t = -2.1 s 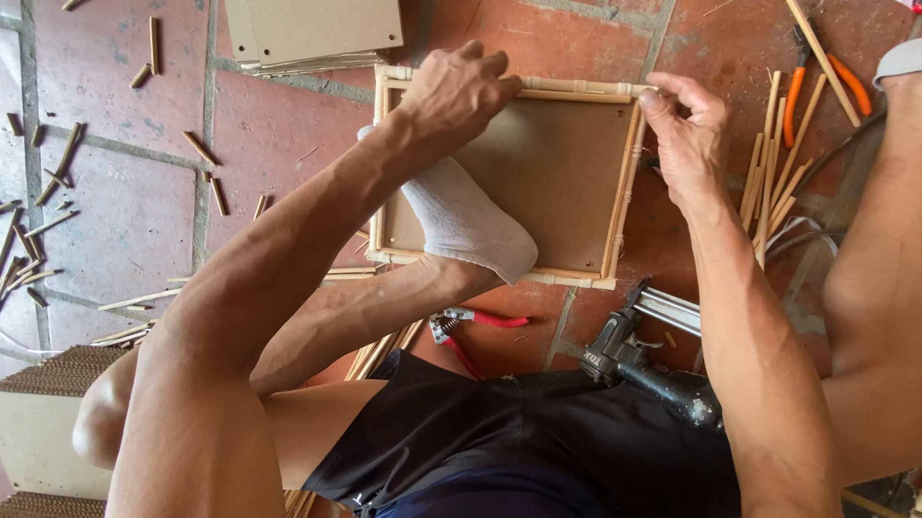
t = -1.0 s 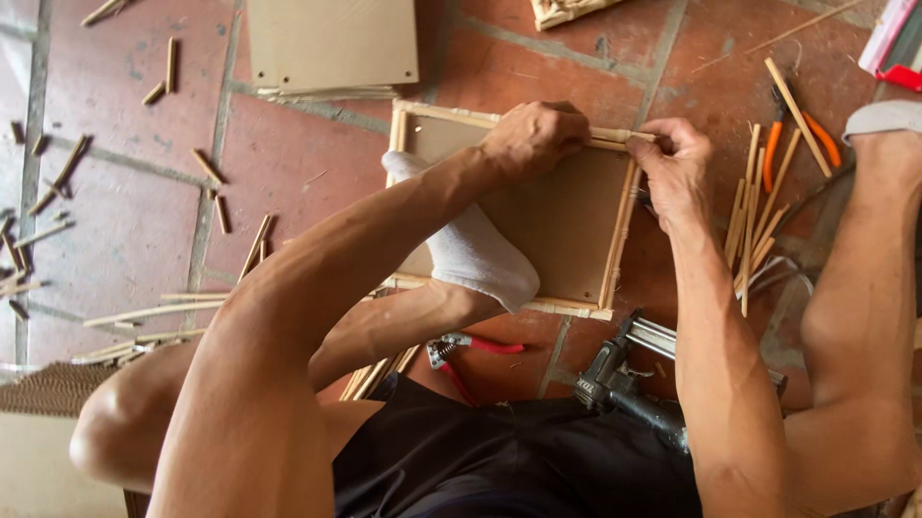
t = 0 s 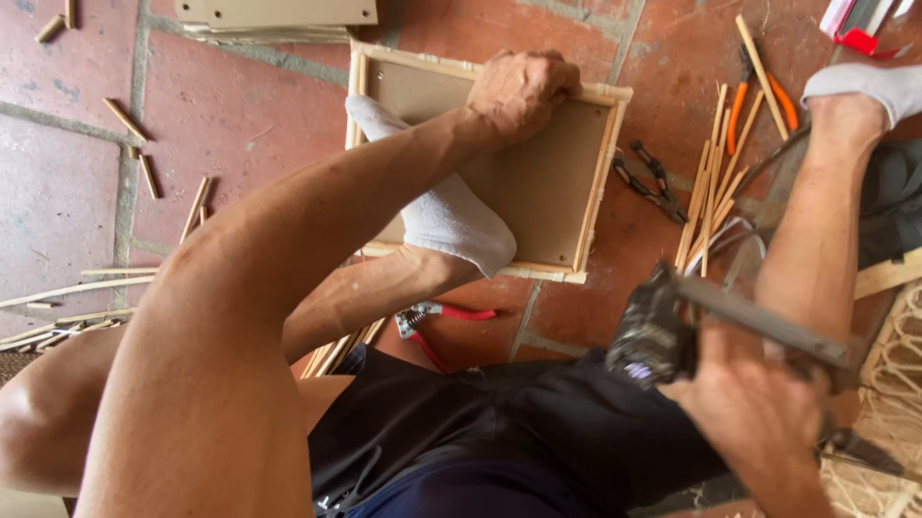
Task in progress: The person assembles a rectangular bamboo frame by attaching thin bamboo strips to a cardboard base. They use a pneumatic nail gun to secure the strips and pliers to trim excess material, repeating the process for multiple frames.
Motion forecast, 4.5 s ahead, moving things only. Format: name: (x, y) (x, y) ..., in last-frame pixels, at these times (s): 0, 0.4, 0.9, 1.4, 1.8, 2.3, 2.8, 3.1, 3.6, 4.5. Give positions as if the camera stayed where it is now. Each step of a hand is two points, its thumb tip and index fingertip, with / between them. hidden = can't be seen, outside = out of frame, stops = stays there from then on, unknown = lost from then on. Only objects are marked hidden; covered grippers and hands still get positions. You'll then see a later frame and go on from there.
rectangular bamboo basket with cardboard base and woven lining: (483, 161) (483, 161) (484, 165) (483, 164) (485, 161) (495, 169) (498, 167) (498, 162) (500, 158) (498, 144)
black pneumatic nail gun: (706, 338) (629, 190) (629, 191) (604, 193) (593, 178) (553, 166) (553, 164) (538, 163) (491, 132) (612, 230)
left hand: (564, 89)/(569, 90) (567, 95)/(570, 94) (555, 100)/(568, 97) (527, 85)/(554, 85) (502, 77)/(533, 82) (409, 55)/(403, 30) (401, 46)/(398, 34) (402, 38)/(404, 31) (403, 31)/(399, 16) (383, 14)/(395, 25)
right hand: (679, 374)/(714, 322) (622, 228)/(634, 184) (615, 230)/(633, 195) (591, 216)/(611, 177) (600, 213)/(607, 184) (568, 221)/(564, 160) (561, 221)/(568, 170) (559, 195)/(554, 156) (517, 150)/(510, 131) (620, 274)/(630, 215)

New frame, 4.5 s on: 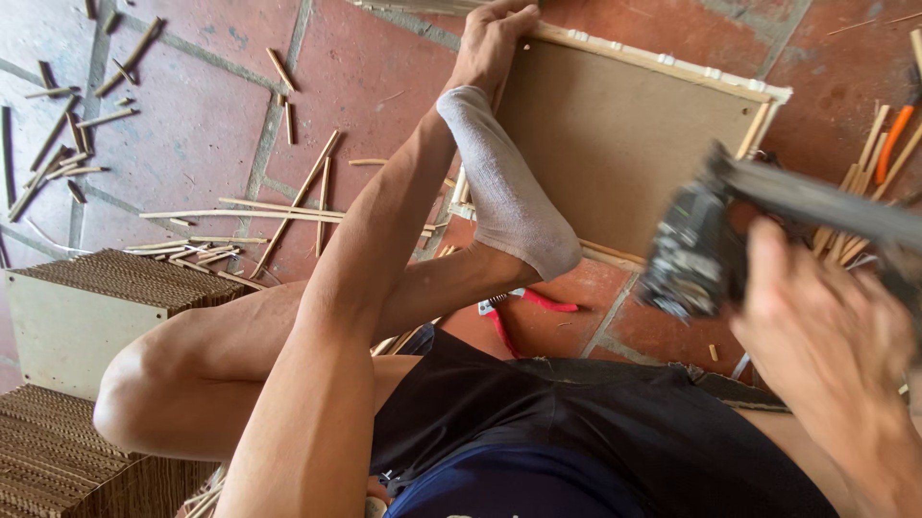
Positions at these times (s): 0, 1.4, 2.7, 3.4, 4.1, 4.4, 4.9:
rectangular bamboo basket with cardboard base and woven lining: (619, 144) (621, 75) (623, 118) outside outside outside outside
black pneumatic nail gun: (749, 245) (742, 334) (704, 329) stops
left hand: (534, 0)/(541, 13) outside (558, 226)/(555, 209) (874, 422)/(919, 401) outside (661, 69)/(704, 10) (464, 84)/(482, 37)
right hand: (740, 296)/(769, 234) (677, 357)/(699, 315) (713, 244)/(715, 221) outside outside outside outside

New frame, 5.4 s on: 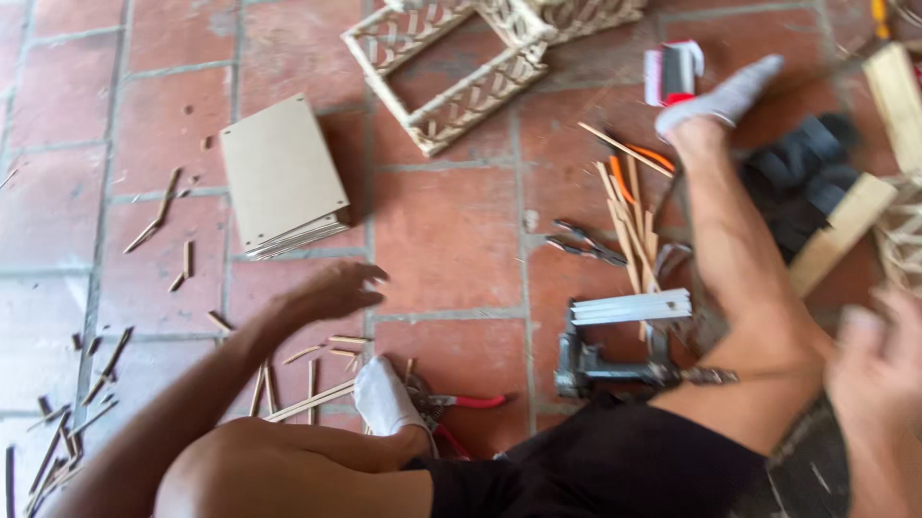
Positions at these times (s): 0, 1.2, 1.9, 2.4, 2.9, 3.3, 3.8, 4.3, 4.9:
rectangular bamboo lattice frame: (447, 69) (452, 240) stops
brown cardboard base sheet: (284, 170) (284, 170) (284, 170) (298, 175) (363, 212) (475, 238) (467, 240) (470, 249) (462, 230)
left hand: (380, 298)/(385, 278) (371, 271)/(398, 274) (303, 365)/(303, 370) (241, 215)/(248, 205) (298, 250)/(296, 238) (414, 306)/(407, 287) (411, 307)/(402, 286) (415, 307)/(408, 286) (408, 286)/(398, 275)

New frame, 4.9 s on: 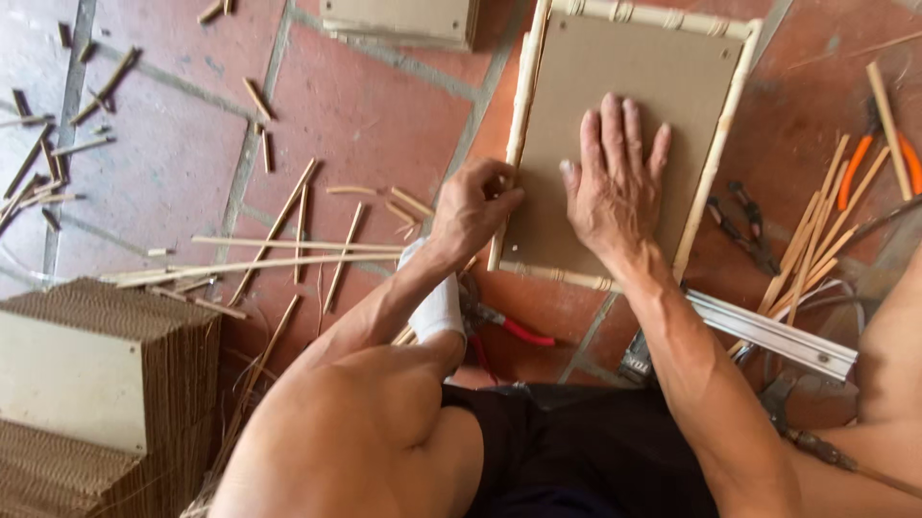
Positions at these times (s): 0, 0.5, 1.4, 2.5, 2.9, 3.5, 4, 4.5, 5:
black-handled pliers: (746, 227) (746, 227) (746, 227) outside (760, 45) (637, 295) (595, 305) (629, 312) (744, 158)
left hand: (522, 189)/(514, 166) (554, 138)/(538, 132) (630, 184)/(628, 127) (645, 186)/(644, 128) (618, 180)/(637, 129) (595, 192)/(641, 127) (572, 217)/(644, 132) (563, 224)/(638, 133) (568, 216)/(633, 129)
right hand: (562, 164)/(590, 113) (565, 166)/(585, 121) (719, 239)/(766, 207) outside (750, 19)/(751, 23) (620, 279)/(626, 270) (573, 289)/(585, 278) (605, 290)/(616, 297) (720, 138)/(725, 128)

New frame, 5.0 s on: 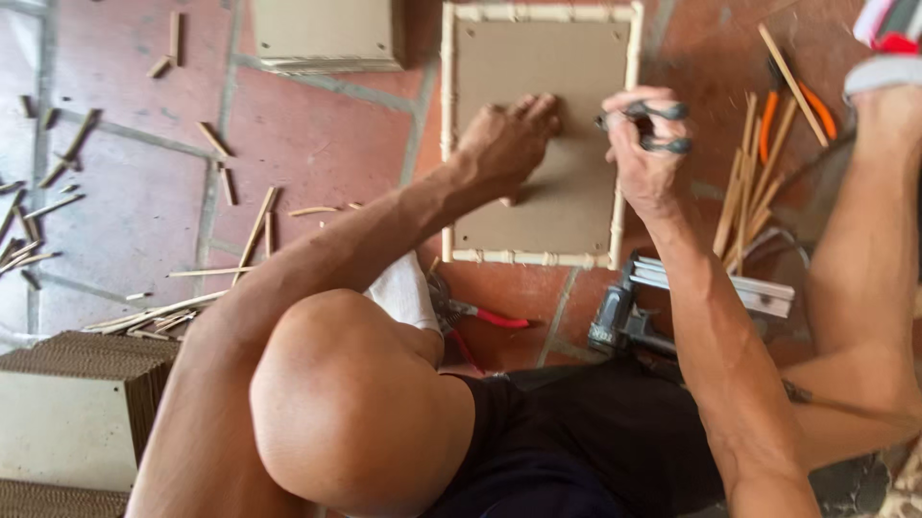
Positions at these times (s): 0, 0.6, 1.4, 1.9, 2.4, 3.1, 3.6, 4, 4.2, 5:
black pneumatic nail gun: (655, 314) (655, 314) (655, 314) (655, 314) (655, 314) (655, 314) (655, 314) (655, 314) (655, 314) (749, 265)
black-handled pliers: (644, 125) (520, 4) (606, 136) (658, 173) (638, 209) stops
short thin bamboo strip: (794, 85) (794, 85) (794, 85) (794, 85) (794, 85) (618, 11) (547, 11) (551, 12) (542, 18) (546, 24)
left hand: (511, 205)/(555, 117) (514, 205)/(554, 117) (500, 209)/(552, 108) (548, 186)/(549, 108) (576, 165)/(552, 120) (531, 168)/(541, 120) (554, 27)/(569, 18) (577, 9)/(575, 7) (579, 12)/(575, 12) (580, 25)/(590, 21)
right hand: (619, 110)/(622, 101) (498, 7)/(491, 21) (579, 130)/(580, 136) (643, 205)/(671, 179) (777, 150)/(771, 156) (686, 15)/(677, 19) (597, 21)/(601, 25) (624, 19)/(629, 14) (712, 85)/(711, 73) (727, 244)/(756, 196)

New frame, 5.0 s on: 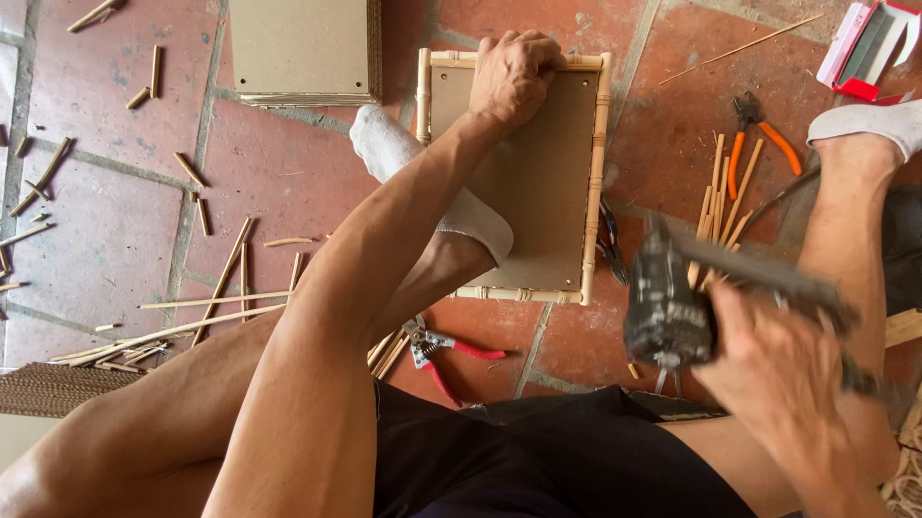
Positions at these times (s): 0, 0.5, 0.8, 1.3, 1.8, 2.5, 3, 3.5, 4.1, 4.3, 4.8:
black pneumatic nail gun: (720, 299) (644, 151) (647, 153) (620, 145) (604, 151) (542, 140) (533, 135) (692, 321) (596, 293) (586, 291) (596, 290)
rectangular bamboo lattice frame: (511, 176) (511, 176) (511, 176) (511, 176) (511, 176) (526, 168) (525, 171) (509, 175) (514, 196) (501, 194) (462, 217)
brown cardboard base sheet: (514, 176) (514, 176) (514, 176) (514, 176) (514, 176) (528, 173) (528, 178) (509, 178) (504, 184) (490, 186) (455, 204)
short thin bamboo strip: (519, 63) (527, 64) (527, 68) (530, 62) (531, 66) (537, 66) (539, 66) (519, 70) (496, 62) (458, 63) hidden
left hand: (551, 67)/(560, 63) (559, 72)/(570, 66) (562, 73)/(569, 71) (526, 66)/(539, 63) (489, 54)/(507, 56) (448, 48)/(453, 50) (452, 48)/(457, 51) (544, 177)/(581, 129) (511, 231)/(536, 214) (497, 222)/(517, 198) (401, 140)/(378, 156)
right hand: (693, 287)/(719, 240) (623, 166)/(637, 151) (619, 176)/(639, 159) (594, 167)/(610, 140) (575, 161)/(591, 147) (532, 148)/(529, 137) (529, 139)/(526, 144) (676, 360)/(692, 304) (602, 349)/(601, 339) (588, 346)/(594, 324) (597, 356)/(596, 340)

